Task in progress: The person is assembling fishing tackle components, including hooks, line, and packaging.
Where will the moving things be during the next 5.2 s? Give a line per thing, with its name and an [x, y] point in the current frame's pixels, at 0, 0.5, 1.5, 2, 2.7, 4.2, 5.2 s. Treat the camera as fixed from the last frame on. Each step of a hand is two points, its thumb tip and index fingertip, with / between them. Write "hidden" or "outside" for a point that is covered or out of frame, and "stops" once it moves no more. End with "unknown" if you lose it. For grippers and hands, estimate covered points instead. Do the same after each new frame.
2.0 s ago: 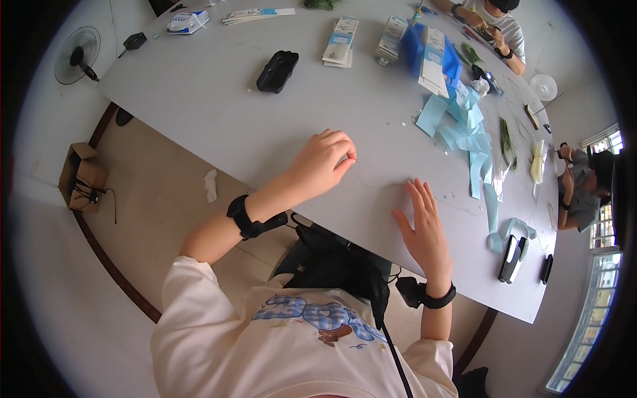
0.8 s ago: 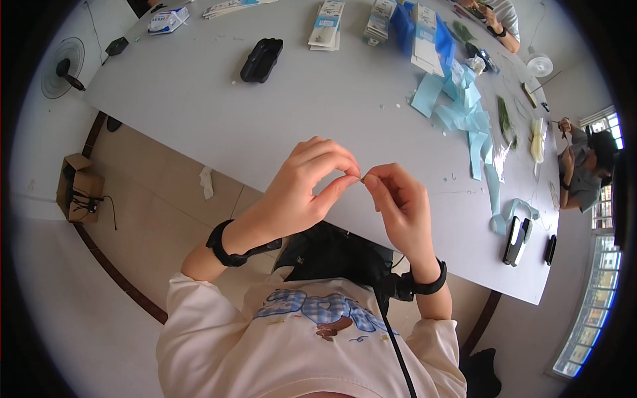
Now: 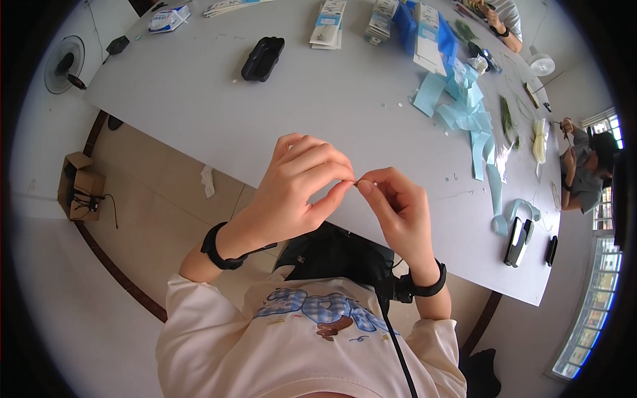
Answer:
fishing hook with thin line: [356, 182] [349, 185] [353, 186] [355, 189] [351, 190] [354, 198] [345, 170]
left hand: [337, 185]/[343, 182] [331, 183]/[337, 180] [338, 168]/[339, 166] [339, 195]/[342, 192] [332, 193]/[332, 192] [336, 198]/[338, 197] [335, 173]/[332, 174]
right hand: [366, 184]/[365, 187] [360, 197]/[359, 191] [367, 196]/[366, 188] [367, 198]/[367, 187] [369, 190]/[373, 175] [370, 208]/[370, 202] [383, 215]/[381, 212]

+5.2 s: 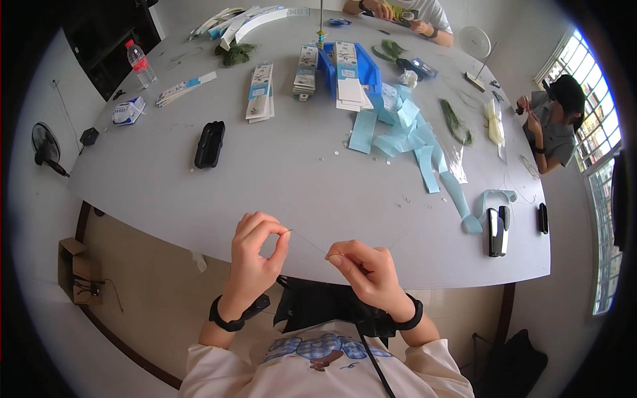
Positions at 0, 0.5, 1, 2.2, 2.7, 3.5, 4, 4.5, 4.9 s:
fishing hook with thin line: [290, 231] [269, 222] [276, 228] [313, 258] [313, 263] [314, 271] [316, 278] [311, 279] [310, 273]
left hand: [285, 235]/[281, 236] [268, 226]/[264, 228] [271, 231]/[268, 232] [303, 261]/[301, 258] [298, 266]/[298, 264] [301, 272]/[303, 271] [301, 276]/[301, 280] [294, 274]/[296, 280] [292, 271]/[297, 272]
right hand: [333, 260]/[331, 258] [452, 233]/[445, 241] [457, 195]/[453, 197] [324, 260]/[324, 254] [325, 268]/[325, 263] [326, 279]/[326, 270] [329, 284]/[329, 278] [323, 279]/[322, 272] [323, 276]/[319, 274]

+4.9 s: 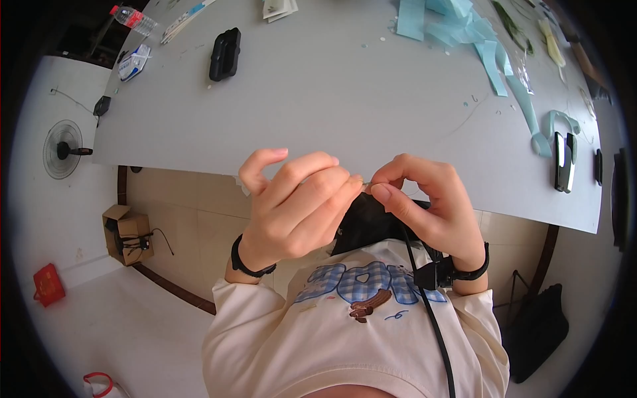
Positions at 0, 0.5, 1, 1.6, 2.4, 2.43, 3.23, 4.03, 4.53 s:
left hand: [340, 183]/[346, 185] [347, 185]/[352, 182] [350, 185]/[352, 183] [358, 189]/[353, 200] [354, 185]/[352, 202] [354, 185]/[352, 199] [357, 186]/[356, 182] [353, 189]/[345, 195] [352, 194]/[342, 202]
right hand: [382, 189]/[376, 186] [392, 183]/[389, 181] [381, 187]/[386, 182] [386, 193]/[383, 186] [392, 190]/[390, 185] [393, 187]/[391, 182] [391, 186]/[389, 171] [396, 193]/[390, 182] [393, 196]/[385, 192]

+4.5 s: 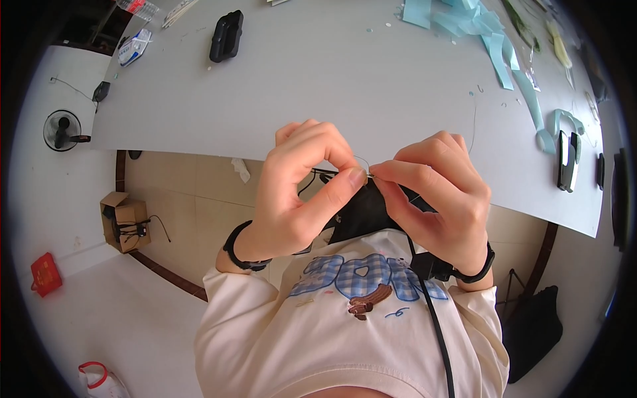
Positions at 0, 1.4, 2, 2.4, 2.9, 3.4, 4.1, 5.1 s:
fishing hook with thin line: [368, 175] [378, 176] [329, 113] [353, 103] [367, 96] [389, 80] stops
left hand: [354, 174]/[343, 183] [354, 175]/[356, 169] [322, 118]/[315, 118] [344, 105]/[339, 108] [354, 100]/[353, 100] [359, 106]/[361, 96] [379, 131]/[374, 87] [361, 137]/[355, 101]
right hand: [396, 180]/[388, 173] [404, 174]/[392, 177] [494, 137]/[489, 142] [533, 130]/[528, 134] [551, 141]/[547, 147] [529, 162]/[534, 144] [549, 189]/[554, 177] [574, 149]/[583, 152]

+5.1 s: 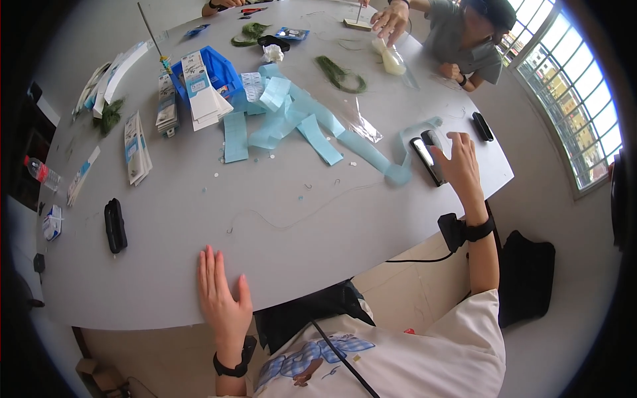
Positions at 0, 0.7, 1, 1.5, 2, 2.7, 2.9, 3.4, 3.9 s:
clear plastic sleeve with hooks: [360, 120] [347, 92] [383, 78] [260, 263] [227, 260] [245, 236] [247, 227] [237, 239] [381, 101]
left hand: [236, 279]/[218, 255] [235, 277]/[219, 257] [227, 289]/[214, 270] [248, 262]/[259, 248] [217, 245]/[220, 219] [244, 236]/[261, 223] [252, 236]/[277, 222] [233, 245]/[255, 235] [176, 289]/[179, 261]
right hand: [434, 148]/[446, 142] [349, 118]/[354, 110] [373, 102]/[366, 98] [280, 267]/[270, 256] [290, 221]/[282, 209] [284, 226]/[287, 223] [273, 249]/[283, 239] [264, 280]/[259, 265] [387, 106]/[380, 104]

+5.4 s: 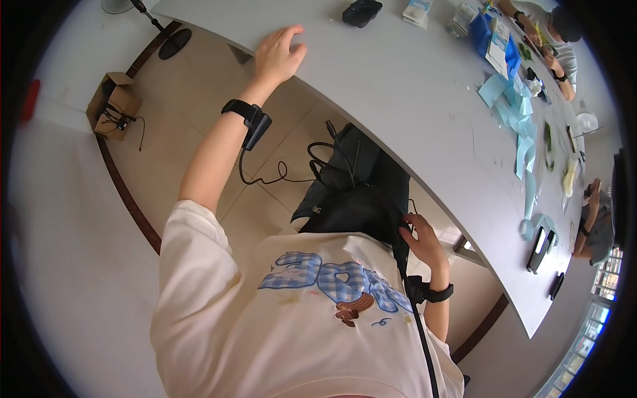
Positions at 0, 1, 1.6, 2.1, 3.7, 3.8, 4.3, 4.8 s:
black-handled scissors: outside outside outside outside outside outside [318, 20] [360, 85]
left hand: [302, 45]/[300, 30] [330, 60]/[317, 34] [296, 67]/[298, 37] outside outside outside [314, 17]/[323, 17] [356, 70]/[362, 69]
right hand: [402, 230]/[406, 217] [346, 199]/[351, 183] [312, 196]/[311, 186] [249, 85]/[260, 88] [364, 101]/[371, 105] [359, 102]/[368, 105] [365, 211]/[371, 200] [385, 251]/[387, 241]

